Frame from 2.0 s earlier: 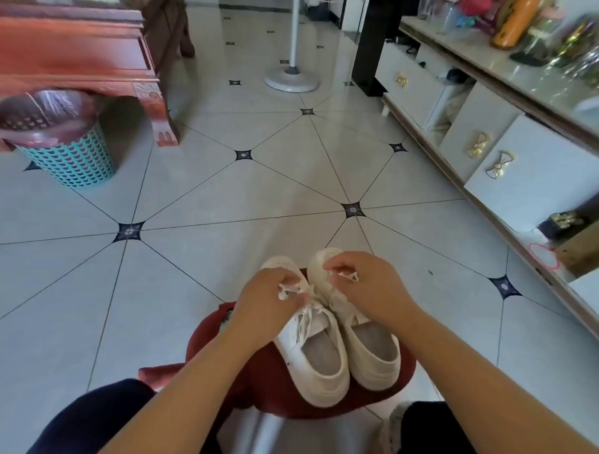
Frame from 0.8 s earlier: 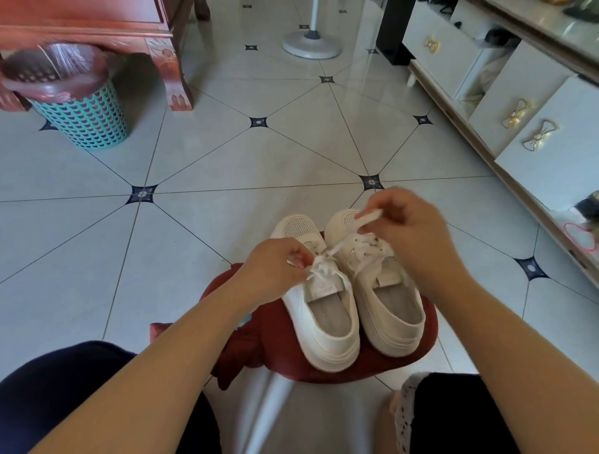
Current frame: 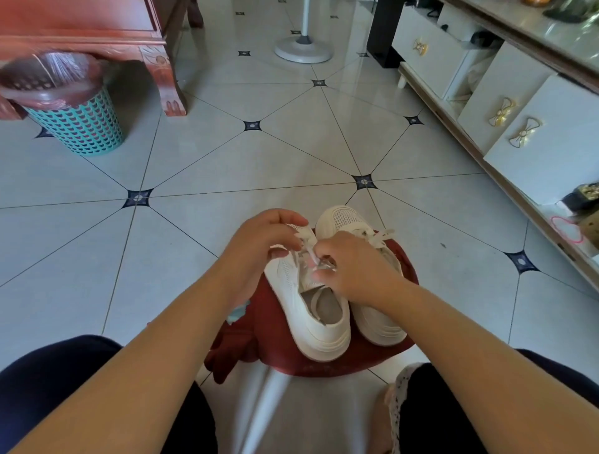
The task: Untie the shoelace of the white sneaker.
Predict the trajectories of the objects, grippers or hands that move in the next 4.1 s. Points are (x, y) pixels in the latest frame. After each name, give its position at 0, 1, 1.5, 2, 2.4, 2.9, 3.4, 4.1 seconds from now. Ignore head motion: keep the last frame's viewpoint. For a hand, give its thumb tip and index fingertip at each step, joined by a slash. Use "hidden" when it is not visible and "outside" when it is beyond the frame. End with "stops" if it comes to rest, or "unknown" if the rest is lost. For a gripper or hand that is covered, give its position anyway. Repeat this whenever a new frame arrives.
white shoelace: (312, 258) (311, 272) (309, 265) (291, 262) (320, 271) stops
left hand: (302, 244)/(310, 227) (300, 261)/(303, 256) (304, 263)/(297, 253) (271, 236)/(276, 244) (308, 246)/(307, 254) (323, 262)/(321, 243) (305, 248)/(317, 247) (332, 273)/(326, 255)
right hand: (311, 267)/(320, 268) (314, 266)/(305, 256) (326, 264)/(318, 241) (331, 265)/(321, 247) stops

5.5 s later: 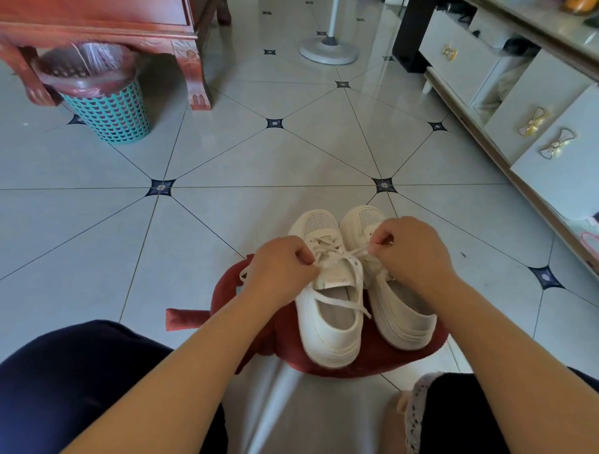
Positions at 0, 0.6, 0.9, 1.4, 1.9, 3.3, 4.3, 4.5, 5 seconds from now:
white shoelace: (335, 256) (336, 257) (322, 253) (336, 256) (343, 257) (341, 257) (312, 251) (340, 255) (314, 251)
left hand: (316, 264)/(313, 259) (317, 265)/(316, 259) (319, 266)/(316, 259) (323, 263)/(326, 247) (343, 247)/(338, 245) (333, 246)/(335, 248) (285, 208)/(287, 212) (347, 264)/(341, 230) (285, 192)/(298, 198)
right hand: (375, 241)/(370, 244) (391, 226)/(381, 227) (335, 254)/(331, 252) (379, 234)/(377, 209) (347, 261)/(356, 268) (351, 259)/(354, 275) (359, 262)/(369, 277) (356, 263)/(369, 278) (363, 265)/(376, 278)

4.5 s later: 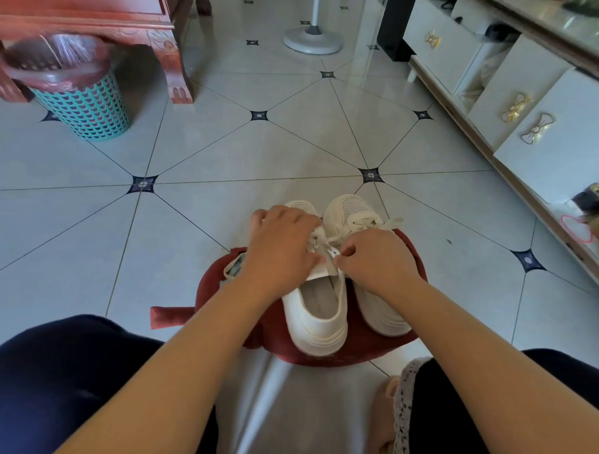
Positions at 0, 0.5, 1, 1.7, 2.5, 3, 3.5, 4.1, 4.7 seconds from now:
white shoelace: (321, 244) (293, 241) (300, 243) (303, 243) (304, 243) (306, 241) (303, 245) (303, 241) (303, 246)
left hand: (328, 253)/(322, 219) (262, 182)/(274, 187) (281, 244)/(292, 237) (293, 236)/(295, 239) (286, 236)/(294, 233) (304, 253)/(302, 233) (304, 254)/(301, 235) (297, 254)/(301, 236) (299, 253)/(302, 236)
right hand: (338, 252)/(350, 266) (345, 253)/(357, 266) (316, 251)/(304, 231) (317, 237)/(305, 238) (324, 237)/(309, 233) (324, 234)/(318, 235) (316, 237)/(307, 232) (315, 236)/(307, 221) (312, 243)/(309, 231)

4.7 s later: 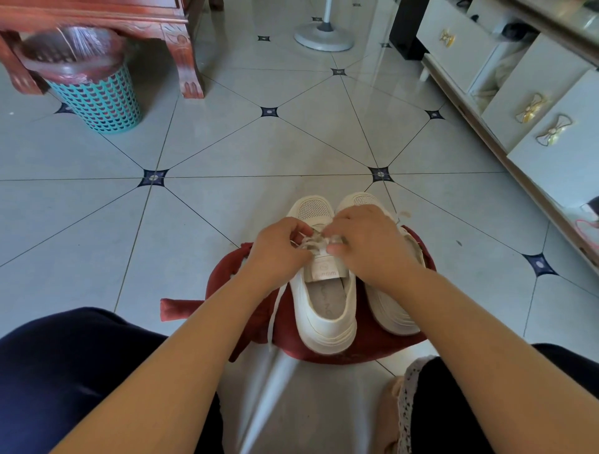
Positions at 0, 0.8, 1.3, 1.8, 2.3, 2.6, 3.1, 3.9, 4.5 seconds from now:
white shoelace: (316, 242) (322, 238) (334, 235) (322, 240) (339, 237) (322, 238) (334, 242) (330, 238) (327, 235)
left hand: (312, 249)/(315, 233) (310, 249)/(315, 231) (313, 249)/(317, 231) (314, 249)/(317, 231) (311, 250)/(317, 230) (311, 248)/(316, 230) (315, 251)/(317, 237) (322, 232)/(323, 232) (328, 230)/(326, 212)
right hand: (325, 239)/(322, 228) (333, 219)/(335, 204) (406, 187)/(397, 188) (335, 226)/(339, 228) (456, 172)/(444, 172) (329, 234)/(326, 222) (395, 189)/(385, 190) (345, 239)/(341, 238) (344, 234)/(346, 237)

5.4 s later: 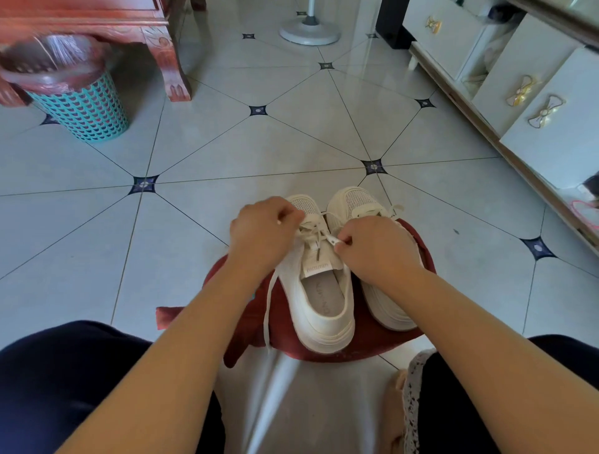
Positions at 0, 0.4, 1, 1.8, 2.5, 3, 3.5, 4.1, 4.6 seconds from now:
white shoelace: (312, 231) (312, 233) (323, 228) (322, 225) (299, 237) (318, 226) (292, 239) (268, 295) (312, 230)
left hand: (298, 207)/(300, 215) (303, 223)/(301, 227) (321, 219)/(315, 218) (333, 226)/(320, 225) (272, 210)/(277, 205) (318, 230)/(316, 226) (271, 211)/(269, 211) (328, 236)/(312, 226) (296, 247)/(294, 238)
right hand: (339, 233)/(346, 247) (340, 235)/(354, 251) (344, 233)/(343, 238) (341, 231)/(344, 237) (340, 233)/(350, 249) (344, 230)/(356, 244) (349, 232)/(362, 244) (321, 227)/(305, 215) (325, 224)/(325, 225)

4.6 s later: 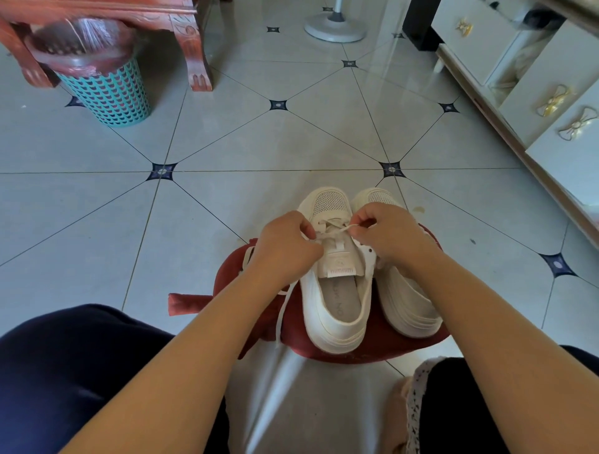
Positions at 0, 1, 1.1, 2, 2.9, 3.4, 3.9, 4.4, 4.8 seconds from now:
white shoelace: (333, 229) (323, 227) (320, 227) (316, 224) (319, 221) (322, 217) (334, 210) (319, 220) (323, 225)
left hand: (316, 245)/(315, 236) (313, 241)/(310, 220) (315, 241)/(317, 217) (302, 216)/(310, 214) (321, 198)/(333, 209) (308, 201)/(311, 219) (329, 200)/(333, 208) (305, 206)/(290, 225) (323, 217)/(317, 217)
right hand: (347, 224)/(347, 225) (358, 228)/(339, 239) (357, 229)/(340, 240) (364, 238)/(344, 233) (355, 233)/(341, 230) (331, 207)/(332, 213) (348, 193)/(344, 190) (321, 218)/(321, 219) (327, 215)/(322, 213)

